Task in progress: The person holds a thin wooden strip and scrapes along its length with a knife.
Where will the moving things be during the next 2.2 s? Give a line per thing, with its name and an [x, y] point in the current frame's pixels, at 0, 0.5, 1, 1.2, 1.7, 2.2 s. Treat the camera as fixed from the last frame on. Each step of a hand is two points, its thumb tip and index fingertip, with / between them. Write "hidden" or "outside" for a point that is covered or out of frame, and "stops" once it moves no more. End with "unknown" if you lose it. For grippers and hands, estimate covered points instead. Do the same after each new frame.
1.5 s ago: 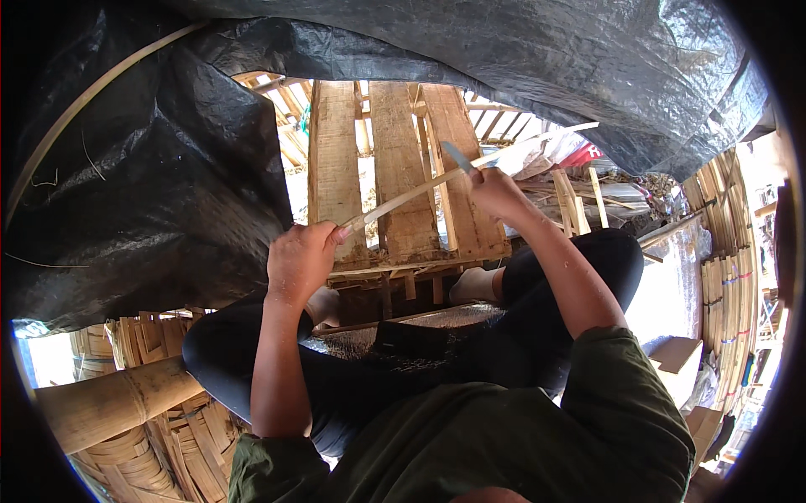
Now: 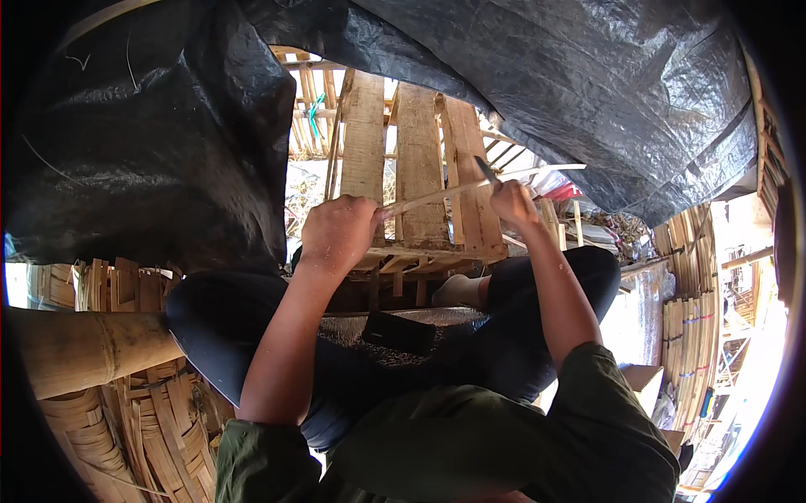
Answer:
thin wooden strip: [476, 184] [480, 187] [478, 178] [483, 183] [539, 160] [562, 130]
small knife: [491, 177] [440, 193] [405, 199] [430, 196] [541, 162] [547, 136]
left hand: [378, 216]/[364, 220] [388, 221]/[372, 222] [365, 222]/[361, 224] [376, 224]/[361, 223] [414, 206]/[410, 193] [493, 132]/[501, 118]
right hand: [481, 184]/[485, 200] [448, 197]/[454, 220] [416, 205]/[423, 217] [444, 202]/[449, 213] [549, 179]/[548, 155] [558, 141]/[556, 136]

